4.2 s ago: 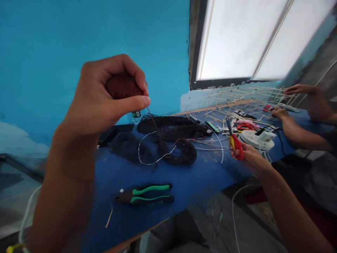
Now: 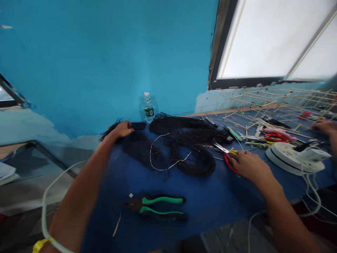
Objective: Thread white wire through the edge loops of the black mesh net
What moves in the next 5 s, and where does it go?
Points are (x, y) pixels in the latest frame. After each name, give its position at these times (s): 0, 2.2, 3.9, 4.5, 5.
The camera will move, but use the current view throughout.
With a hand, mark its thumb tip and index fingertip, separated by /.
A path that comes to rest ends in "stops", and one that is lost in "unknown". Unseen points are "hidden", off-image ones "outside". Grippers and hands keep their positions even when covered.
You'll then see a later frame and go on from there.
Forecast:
red and yellow scissors: (232, 155) (243, 167) stops
bent white wire: (159, 169) (165, 175) (138, 169) (115, 200) hidden
black mesh net: (171, 155) (171, 157) (168, 155) (153, 157) (158, 108)
left hand: (135, 125)/(133, 125) (154, 128)/(150, 137) (144, 120)/(145, 123) (159, 130)/(159, 135) (106, 98)/(99, 78)
right hand: (231, 156)/(236, 157) (145, 121)/(147, 129) (213, 97)/(206, 100) (157, 126)/(167, 133) (215, 72)/(206, 96)

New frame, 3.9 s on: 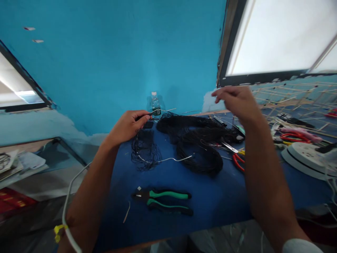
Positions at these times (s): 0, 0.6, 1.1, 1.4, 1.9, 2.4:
bent white wire: (145, 160) (129, 174) (156, 74) (162, 62) (155, 72) (162, 95)
black mesh net: (174, 151) (159, 152) (164, 105) (168, 100) (165, 109) (168, 124)
left hand: (151, 117)/(151, 120) (165, 126)/(165, 131) (117, 96)/(112, 79) (151, 108)/(116, 67) (141, 115)/(137, 85) (154, 141)/(113, 62)
right hand: (219, 93)/(212, 97) (162, 122)/(172, 129) (220, 67)/(211, 92) (233, 66)/(212, 91) (216, 73)/(208, 95) (203, 83)/(202, 98)

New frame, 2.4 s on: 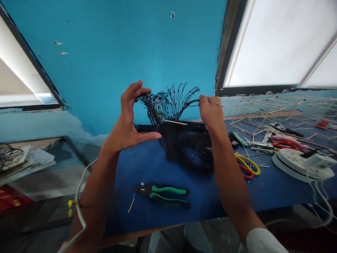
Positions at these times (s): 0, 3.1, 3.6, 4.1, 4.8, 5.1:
bent white wire: (167, 102) (132, 118) (146, 123) (150, 126) (152, 126) (153, 127)
black mesh net: (171, 126) (146, 143) (156, 145) (160, 145) (162, 147) (163, 148)
left hand: (162, 138)/(141, 81) (69, 83)/(102, 109) (136, 107)/(136, 111) (150, 108)/(145, 94) (159, 122)/(157, 120) (160, 123)/(157, 118)
right hand: (201, 95)/(201, 106) (174, 103)/(174, 99) (162, 115)/(160, 121) (162, 115)/(162, 121) (161, 117)/(157, 120) (161, 120)/(161, 121)

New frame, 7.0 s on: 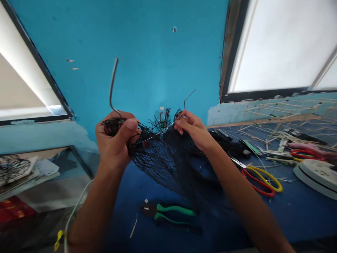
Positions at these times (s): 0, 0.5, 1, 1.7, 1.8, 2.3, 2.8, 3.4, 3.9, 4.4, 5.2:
bent white wire: (154, 136) (161, 136) (168, 145) (169, 151) (167, 154) (166, 153) (166, 154) (164, 140) (171, 170) (170, 178) (163, 181)
black mesh net: (168, 162) (171, 161) (174, 169) (172, 170) (171, 173) (172, 171) (172, 168) (181, 174) (186, 174) (185, 170) (180, 172)
left hand: (137, 119)/(134, 124) (160, 129)/(156, 127) (168, 136)/(161, 136) (162, 131)/(155, 131) (159, 132)/(148, 133) (161, 127)/(156, 129) (164, 133)/(160, 133) (164, 135)/(163, 138) (162, 170)/(160, 151) (161, 136)/(163, 151) (152, 163)/(149, 166)
right hand: (175, 120)/(176, 119) (180, 117)/(177, 119) (165, 130)/(161, 131) (175, 120)/(178, 128) (179, 117)/(178, 122) (167, 129)/(166, 119) (174, 132)/(170, 118) (159, 134)/(159, 132) (199, 182)/(197, 188) (192, 199)/(187, 205) (173, 221)/(172, 222)

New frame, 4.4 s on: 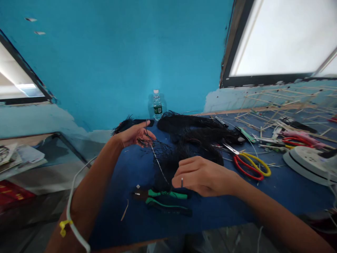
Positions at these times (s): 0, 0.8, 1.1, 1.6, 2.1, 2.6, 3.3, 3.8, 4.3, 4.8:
bent white wire: (160, 167) (152, 169) (152, 167) (146, 166) (148, 185) (148, 203) (154, 193) (151, 198) (152, 190) (148, 195)
black mesh net: (176, 158) (171, 160) (170, 159) (155, 154) (155, 158) (153, 167) (154, 161) (151, 165) (151, 161) (150, 165)
left hand: (151, 121)/(154, 138) (141, 150)/(138, 153) (146, 137)/(145, 139) (139, 108)/(148, 116) (149, 101)/(149, 103) (148, 93)/(154, 101) (147, 99)/(151, 94) (145, 96)/(149, 99) (147, 102)/(148, 101) (153, 105)/(147, 108)
right hand: (182, 189)/(176, 194) (161, 209)/(160, 210) (162, 205)/(158, 208) (167, 173)/(164, 179) unknown

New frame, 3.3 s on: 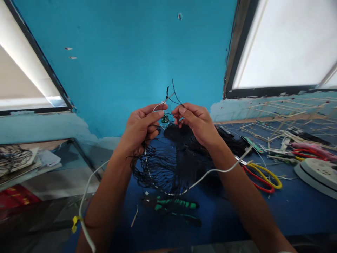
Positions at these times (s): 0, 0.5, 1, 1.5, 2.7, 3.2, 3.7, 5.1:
bent white wire: (170, 194) (167, 198) (168, 192) (165, 196) (146, 188) (147, 181) (152, 177) (168, 182)
black mesh net: (168, 165) (166, 169) (166, 165) (166, 168) (150, 169) (142, 166) (150, 163) (167, 159)
left hand: (165, 112)/(166, 108) (163, 110)/(166, 112) (164, 115)/(164, 113) (168, 117)/(163, 120) (146, 111)/(144, 113) (136, 105)/(135, 108) (140, 106)/(140, 109) (158, 108)/(159, 103)
right hand: (178, 109)/(172, 116) (169, 118)/(166, 120) (171, 117)/(171, 117) (169, 125)/(170, 116) (170, 159)/(163, 155) (164, 152)/(162, 149) (160, 136)/(160, 133) (168, 118)/(173, 119)

